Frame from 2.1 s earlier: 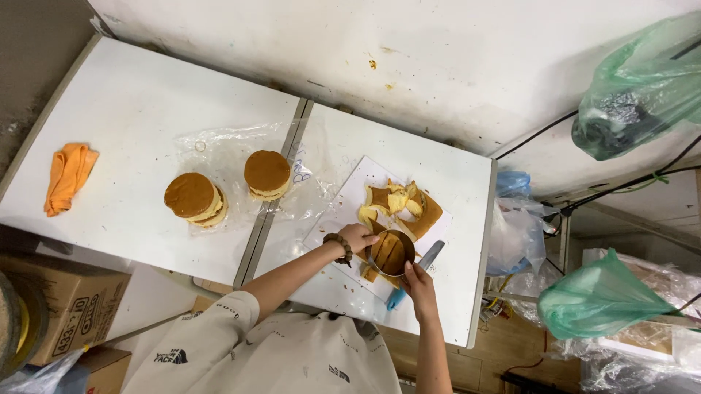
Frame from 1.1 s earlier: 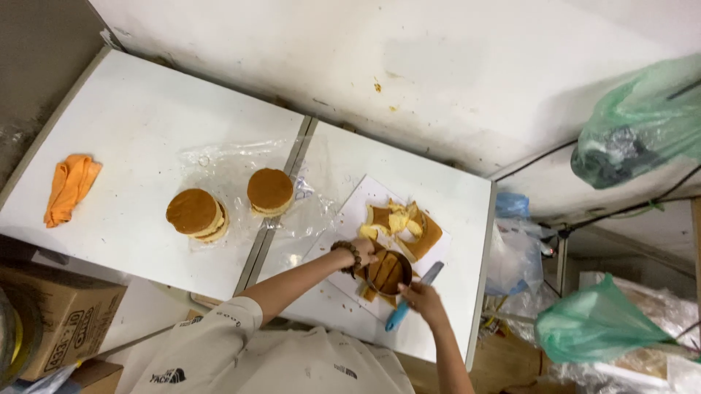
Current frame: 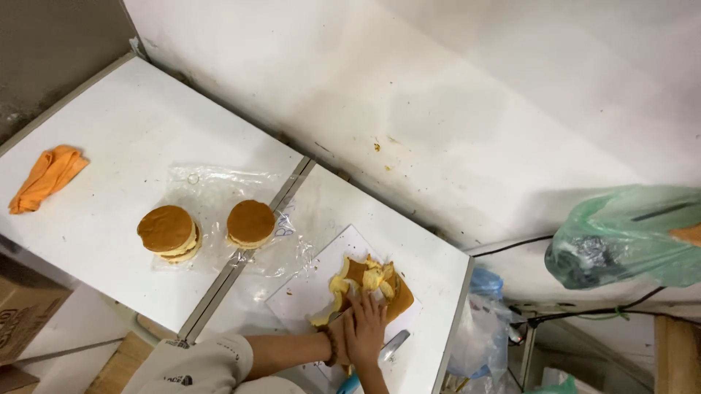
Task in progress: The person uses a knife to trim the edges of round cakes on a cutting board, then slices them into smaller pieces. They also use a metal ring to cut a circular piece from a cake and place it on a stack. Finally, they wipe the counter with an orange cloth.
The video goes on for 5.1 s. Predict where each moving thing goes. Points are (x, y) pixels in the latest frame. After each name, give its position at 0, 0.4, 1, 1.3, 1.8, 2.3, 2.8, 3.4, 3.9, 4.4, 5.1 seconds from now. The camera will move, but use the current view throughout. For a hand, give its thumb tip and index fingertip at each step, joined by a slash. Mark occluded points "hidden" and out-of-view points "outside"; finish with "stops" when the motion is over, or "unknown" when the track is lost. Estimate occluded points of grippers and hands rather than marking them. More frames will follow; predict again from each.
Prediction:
metal ring cutter: hidden hidden (342, 333) (343, 333) (377, 343) (283, 315) (292, 306) (303, 304) outside outside (400, 391)
round cake made of strips: (350, 332) (350, 332) (350, 332) (346, 326) (318, 317) (288, 307) (299, 306) (304, 304) (309, 303) stops
left hand: (370, 346)/(381, 318) (376, 348)/(386, 324) (278, 331)/(282, 324) (304, 386)/(315, 376) (310, 374)/(326, 356) (269, 267)/(268, 281) (321, 302)/(315, 310) (320, 308)/(318, 303) (304, 331)/(306, 272) (299, 329)/(326, 282) (303, 330)/(324, 279)
right hand: (349, 312)/(353, 294) (362, 310)/(366, 297) (323, 354)/(366, 313) (328, 351)/(369, 307) (382, 358)/(412, 329) (270, 336)/(310, 287) (274, 331)/(320, 282) (288, 332)/(324, 279) outside outside (379, 384)/outside

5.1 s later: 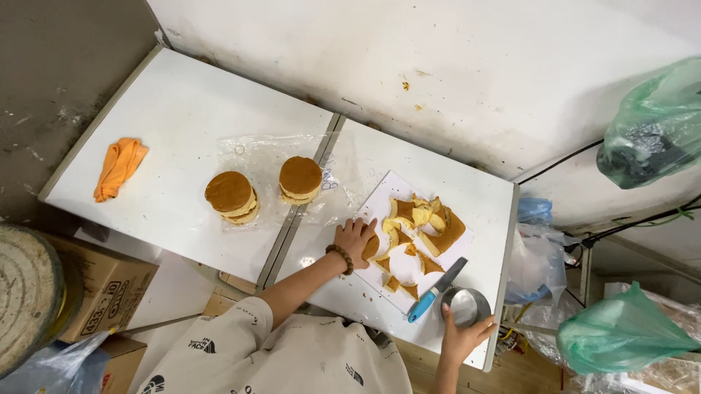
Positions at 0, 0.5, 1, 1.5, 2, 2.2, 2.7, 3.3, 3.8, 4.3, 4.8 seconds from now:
blue-handled knife: (437, 289) (437, 289) (443, 292) (385, 268) (374, 257) (373, 256) (407, 258) (422, 284) (419, 291) (390, 292) (445, 315)
round cake made of strips: (367, 244) (368, 247) (368, 243) (369, 244) (368, 242) (367, 241) (369, 244) (375, 231) (362, 235) (368, 237) (362, 233)
left hand: (365, 269)/(375, 221) (355, 267)/(384, 234) (369, 262)/(369, 226) (370, 261)/(369, 242) (370, 260)/(370, 240) (369, 262)/(370, 240) (369, 265)/(372, 241) (381, 238)/(376, 214) (365, 223)/(361, 201) (358, 260)/(387, 244) (376, 280)/(397, 254)
right hand: (445, 307)/(498, 320) (427, 324)/(445, 315) (416, 312)/(448, 297) (391, 304)/(403, 284) (374, 294)/(383, 283) (369, 293)/(378, 293) (402, 295)/(408, 287) (410, 318)/(411, 313) (409, 322)/(410, 316) (395, 322)/(396, 314) (426, 340)/(431, 333)

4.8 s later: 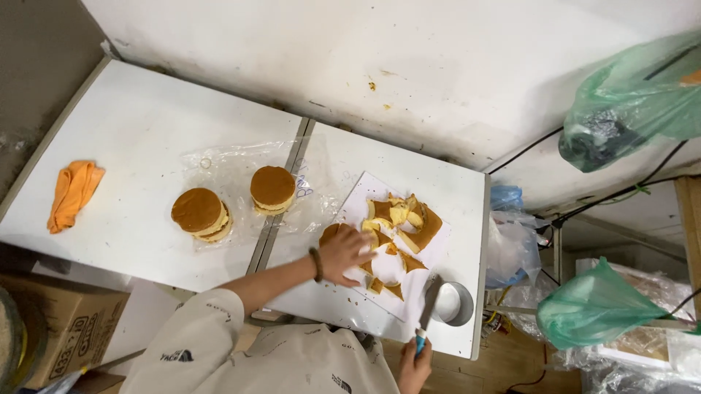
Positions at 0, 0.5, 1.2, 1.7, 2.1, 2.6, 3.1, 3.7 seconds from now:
blue-handled knife: (427, 314) (444, 327) (404, 289) (413, 307) (418, 301) (422, 273) (417, 281) (417, 281)
round cake made of strips: (335, 240) (335, 240) (355, 247) (357, 248) (358, 252) (363, 255) stops
left hand: (358, 286)/(376, 258) (397, 266)/(419, 257) (364, 267)/(338, 227) (358, 281)/(341, 230) (357, 279)/(336, 232) (312, 290)/(313, 285) (455, 348)/(477, 345) outside/(452, 380)
right hand: (412, 339)/(416, 332) (424, 348)/(427, 340) (394, 306)/(398, 301) (405, 330)/(412, 323) (399, 322)/(411, 312) (403, 301)/(428, 289) (458, 353)/(467, 325) outside

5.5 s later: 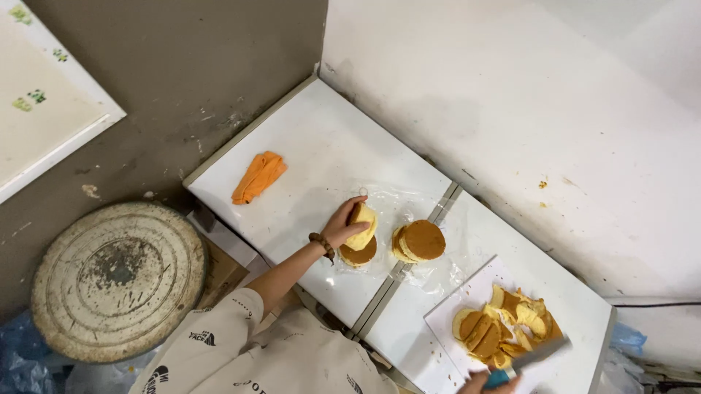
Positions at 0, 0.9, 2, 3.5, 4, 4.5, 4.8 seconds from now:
blue-handled knife: (526, 361) (368, 259) (363, 247) (354, 260) (370, 250) (405, 303) (391, 315)
left hand: (371, 228)/(365, 197) (362, 239)/(356, 216) (357, 232)/(351, 215) (355, 231)/(351, 215) (360, 245)/(346, 209) (354, 261)/(350, 197) (386, 259)/(380, 202)
right hand: (481, 367)/(512, 360) (361, 290)/(372, 279) (356, 275)/(364, 278) (350, 274)/(357, 277) (365, 278)/(373, 281) (396, 330)/(401, 330) (385, 339)/(392, 339)

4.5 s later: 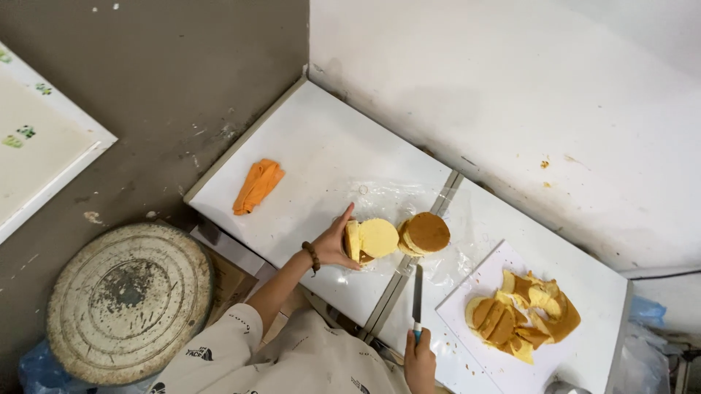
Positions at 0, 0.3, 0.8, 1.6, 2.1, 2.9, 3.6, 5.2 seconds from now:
blue-handled knife: (417, 303) (405, 316) (411, 318) (475, 325) outside (529, 379) outside outside
taller stack of round cakes: (370, 240) (375, 238) (376, 236) (356, 240) (365, 244) (366, 242) (357, 271) outside
left hand: (360, 266)/(350, 204) (393, 262)/(381, 205) (372, 261)/(381, 213) (328, 220)/(332, 235) (361, 230)/(345, 225) (373, 268)/(354, 224) (369, 295)/(336, 253) (371, 260)/(363, 242)
right hand: (411, 332)/(416, 331) (401, 342)/(408, 341) (408, 344)/(415, 342) (450, 337)/(457, 343) outside (511, 392)/outside outside outside/(589, 390)

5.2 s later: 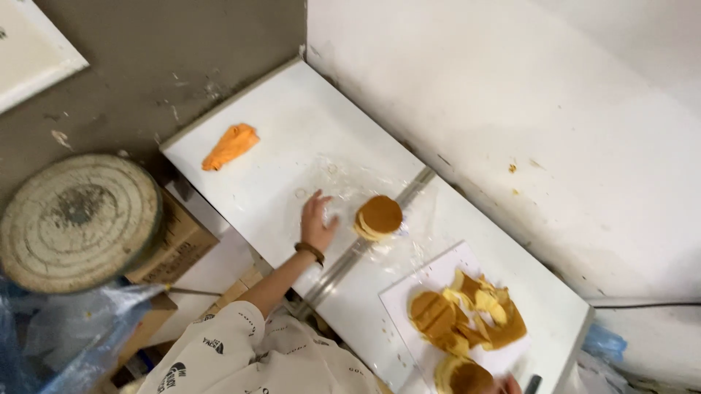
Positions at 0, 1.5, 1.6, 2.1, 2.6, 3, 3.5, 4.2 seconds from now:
stack of two round cakes: (378, 218) (352, 195) (344, 188) (354, 220) (349, 288) (353, 314) (352, 324) (387, 263)
clear plastic bag: (367, 214) (367, 214) (367, 214) (367, 214) (367, 214) (366, 208) (379, 243) (398, 236)
left hand: (336, 217)/(330, 198) (341, 211)/(352, 168) (334, 201)/(339, 159) (331, 231)/(360, 174) (306, 201)/(314, 202) (310, 196)/(311, 201) (357, 286)/(384, 300) (338, 286)/(367, 300)
right hand: (501, 370)/(515, 356) (351, 200)/(374, 194) (345, 195)/(368, 188) (362, 233)/(370, 224) (369, 298)/(360, 278) (376, 337)/(366, 307) (381, 352)/(368, 309) (380, 277)/(401, 299)

